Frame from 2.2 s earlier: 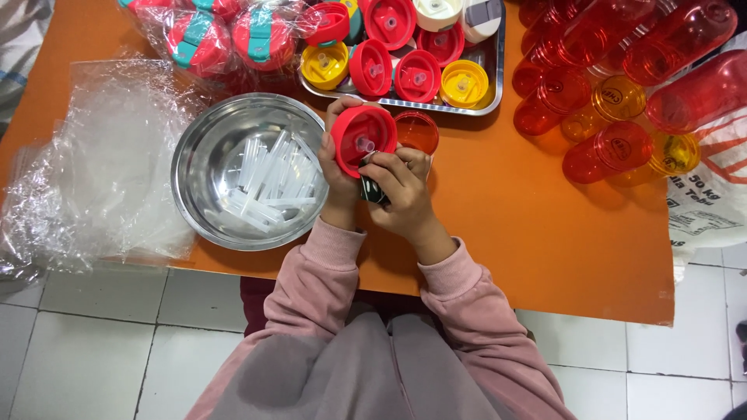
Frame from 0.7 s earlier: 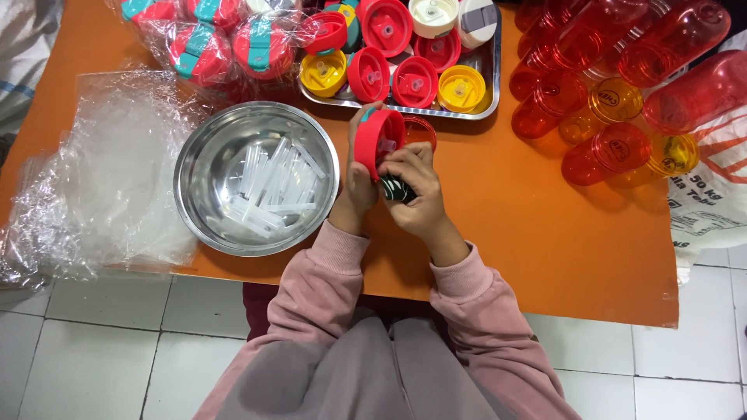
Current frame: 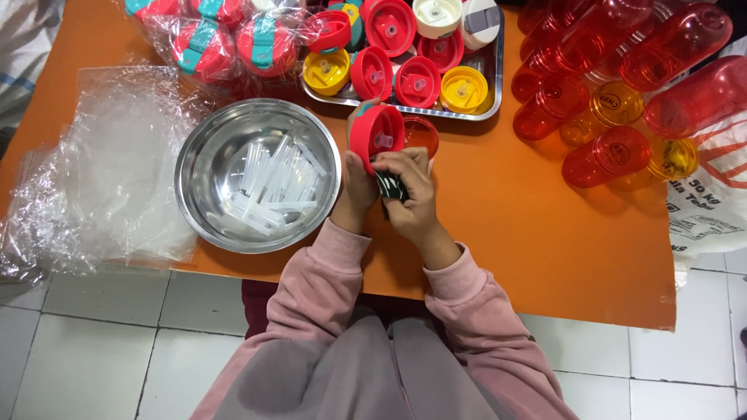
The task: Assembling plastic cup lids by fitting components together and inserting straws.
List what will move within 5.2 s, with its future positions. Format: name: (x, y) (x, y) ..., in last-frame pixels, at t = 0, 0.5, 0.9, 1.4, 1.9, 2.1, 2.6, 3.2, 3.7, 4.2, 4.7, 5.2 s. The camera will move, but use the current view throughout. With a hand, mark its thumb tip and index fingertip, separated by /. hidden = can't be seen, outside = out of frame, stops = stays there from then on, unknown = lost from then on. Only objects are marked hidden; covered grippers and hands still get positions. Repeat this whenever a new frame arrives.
red cup lid with teal flap: (376, 138) (373, 139) (371, 142) (367, 144) (366, 142) (373, 144) (364, 144) (358, 145) (388, 137) (374, 139) (384, 137) (372, 139)
dark green patterned cloth: (390, 184) (393, 178) (386, 186) (402, 175) (395, 182) (395, 184) (380, 185) (373, 187) (393, 187) (393, 182) (387, 193) (390, 182)
left hand: (346, 126)/(390, 124) (327, 133)/(380, 128) (308, 127)/(360, 117) (310, 127)/(362, 110) (317, 127)/(368, 113) (323, 128)/(375, 112) (328, 141)/(372, 132) (318, 134)/(360, 110) (358, 148)/(380, 92) (339, 134)/(371, 102) (364, 171)/(375, 103) (339, 158)/(360, 103)
right hand: (381, 181)/(373, 167) (388, 180)/(382, 166) (374, 187)/(369, 175) (401, 188)/(379, 172) (393, 183)/(364, 176) (395, 186)/(379, 180) (365, 182)/(370, 171) (365, 187)/(360, 176) (381, 176)/(382, 171) (391, 167)/(380, 170) (385, 181)/(377, 169) (392, 175)/(377, 177)

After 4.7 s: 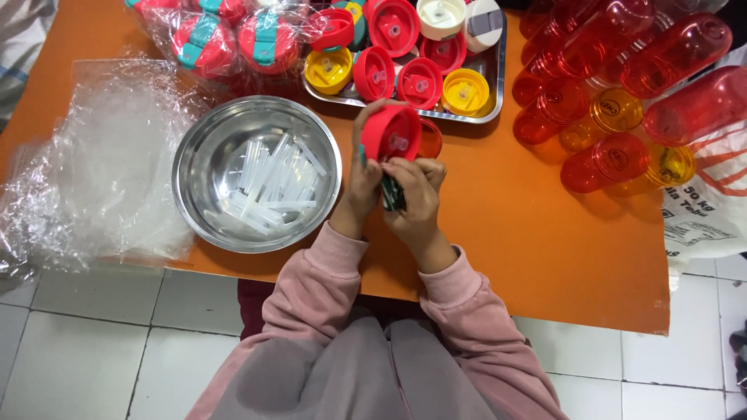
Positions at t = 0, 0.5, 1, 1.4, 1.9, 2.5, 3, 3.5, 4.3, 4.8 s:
red cup lid with teal flap: (391, 135) (378, 137) (383, 153) (377, 138) (393, 139) (399, 161) (412, 177) (419, 181) (405, 162) (404, 168)
dark green patterned cloth: (392, 191) (395, 180) (438, 154) (402, 177) (396, 193) (420, 180) (441, 173) (446, 195) (416, 200) (426, 183)
left hand: (370, 169)/(382, 100) (345, 155)/(367, 100) (346, 164)/(388, 113) (333, 163)/(371, 103) (367, 186)/(397, 112) (393, 185)/(410, 124) (402, 205)/(428, 144) (396, 199)/(435, 143) (400, 188)/(421, 131) (381, 179)/(422, 139)
right hand: (390, 179)/(382, 167) (397, 173)/(382, 175) (412, 164)/(400, 155) (392, 192)/(382, 171) (391, 191)/(385, 174) (418, 178)/(414, 159) (436, 164)/(438, 155) (441, 182)/(440, 179) (411, 179)/(408, 182) (433, 156)/(433, 151)

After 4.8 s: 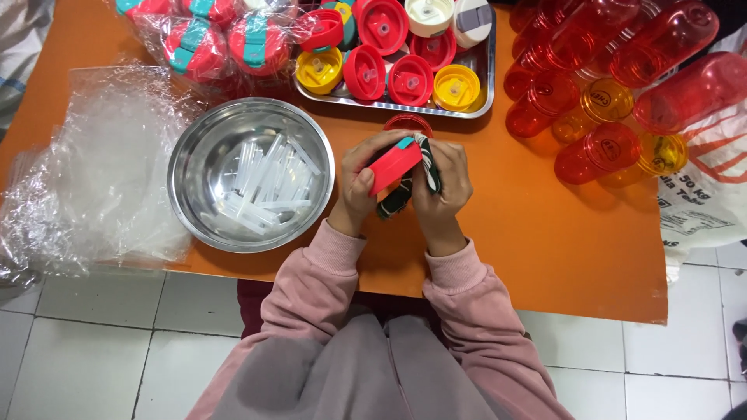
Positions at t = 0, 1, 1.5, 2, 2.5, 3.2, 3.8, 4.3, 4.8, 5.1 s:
red cup lid with teal flap: (393, 165) (399, 165) (390, 156) (407, 151) (399, 137) (386, 153) (395, 152) (403, 156) (388, 140) (377, 136)
dark green patterned cloth: (416, 178) (432, 182) (422, 175) (430, 171) (416, 168) (418, 171) (425, 163) (439, 170) (417, 156) (418, 169)
left hand: (370, 175)/(411, 135) (412, 199)/(423, 137) (379, 180)/(409, 131) (352, 162)/(407, 109) (391, 167)/(389, 115) (362, 183)/(374, 115) (392, 178)/(403, 125) (399, 188)/(401, 115) (356, 157)/(376, 114) (327, 131)/(361, 102)
right hand: (422, 152)/(421, 147) (421, 165)/(430, 163) (420, 149)/(417, 152) (438, 153)/(446, 142) (404, 169)/(399, 163) (407, 176)/(414, 156) (403, 179)/(401, 174) (431, 158)/(438, 149) (398, 176)/(399, 176) (413, 175)/(414, 165)

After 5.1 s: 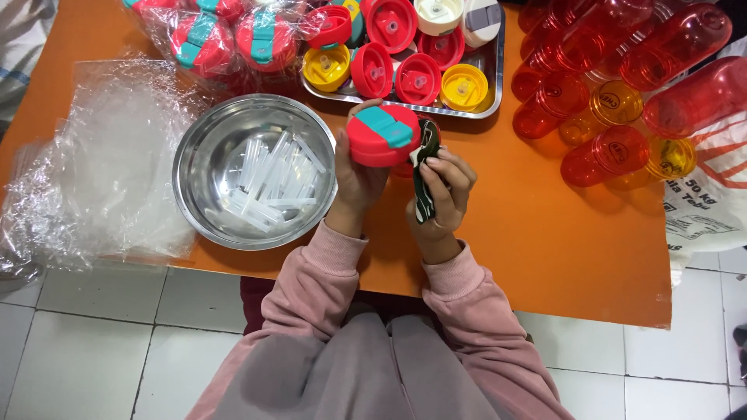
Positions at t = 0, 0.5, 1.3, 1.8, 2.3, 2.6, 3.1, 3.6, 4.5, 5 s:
red cup lid with teal flap: (383, 135) (391, 136) (380, 142) (365, 131) (383, 157) (355, 137) (383, 163) (386, 169) (347, 138) (362, 143)
dark green patterned cloth: (425, 169) (422, 171) (416, 146) (404, 144) (423, 135) (391, 139) (416, 138) (419, 142) (374, 142) (399, 143)
left hand: (333, 130)/(366, 100) (357, 139)/(376, 106) (356, 145)/(385, 121) (338, 121)/(363, 88) (361, 156)/(387, 110) (335, 141)/(340, 104) (358, 160)/(402, 131) (353, 182)/(411, 138) (291, 143)/(343, 105) (305, 149)/(355, 111)
right hand: (419, 175)/(420, 165) (419, 170)/(417, 158) (403, 173)/(399, 153) (383, 190)/(370, 167) (412, 180)/(414, 140) (366, 185)/(359, 165) (403, 168)/(411, 143) (400, 171)/(407, 154) (357, 203)/(343, 183) (380, 170)/(378, 155)

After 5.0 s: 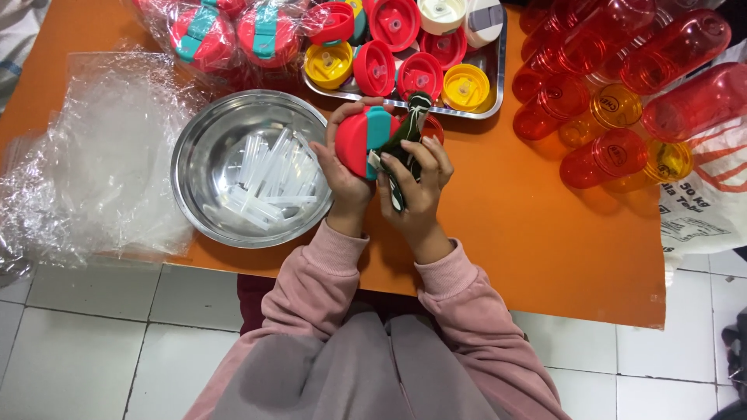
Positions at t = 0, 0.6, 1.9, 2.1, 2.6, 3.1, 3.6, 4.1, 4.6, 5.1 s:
red cup lid with teal flap: (366, 142) (355, 135) hidden hidden (355, 142) (363, 143) (392, 144) (397, 150) (400, 157) (380, 143)
dark green patterned cloth: (404, 142) (385, 146) (416, 154) (415, 155) (386, 131) (403, 144) (420, 190) (425, 190) (433, 189) (443, 155)
left hand: (310, 147)/(360, 109) (303, 141)/(349, 106) (364, 183)/(418, 132) (356, 177)/(419, 127) (304, 142)/(363, 110) (323, 122)/(365, 103) (348, 129)/(387, 110) (399, 165)/(396, 117) (400, 167)/(398, 122) (354, 138)/(371, 108)
right hand: (383, 169)/(383, 154) (364, 191)/(358, 173) (385, 190)/(385, 161) (384, 187)/(384, 163) (366, 197)/(356, 164) (388, 194)/(398, 169) (385, 188)/(403, 157) (402, 184)/(408, 160) (419, 176)/(418, 159) (456, 154)/(478, 129)

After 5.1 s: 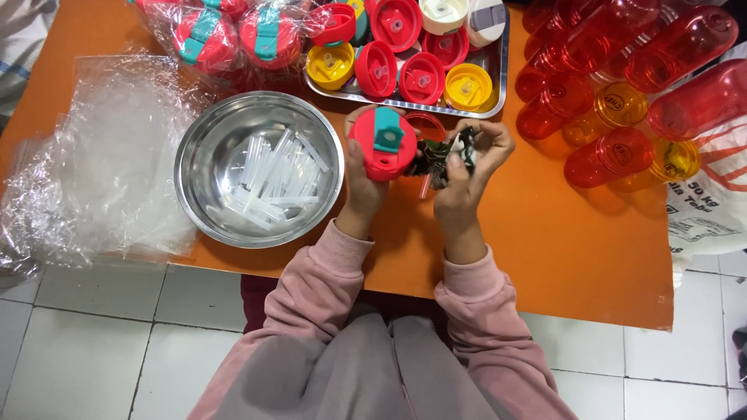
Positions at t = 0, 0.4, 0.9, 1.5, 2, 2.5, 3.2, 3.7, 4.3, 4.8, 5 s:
red cup lid with teal flap: (383, 144) (375, 139) (373, 142) (395, 103) (375, 96) (379, 100) (383, 108) (368, 108) (356, 102) (380, 107) (379, 107)
dark green patterned cloth: (445, 155) (411, 166) (413, 173) (436, 135) (396, 138) (397, 138) (400, 148) (398, 148) (395, 154) (414, 136) (412, 141)
left hand: (357, 138)/(374, 109) (340, 143)/(363, 109) (336, 146)/(359, 111) (362, 96)/(389, 64) (345, 98)/(366, 63) (341, 87)/(353, 47) (349, 99)/(371, 57) (338, 105)/(352, 55) (322, 99)/(336, 65) (365, 95)/(382, 66) (354, 94)/(380, 67)
right hand: (458, 154)/(480, 129) (394, 148)/(396, 142) (417, 167)/(401, 154) (443, 111)/(447, 100) (394, 131)/(388, 114) (406, 135)/(381, 118) (409, 155)/(386, 130) (410, 160)/(388, 131) (405, 156)/(390, 135) (426, 135)/(407, 115) (423, 149)/(396, 116)

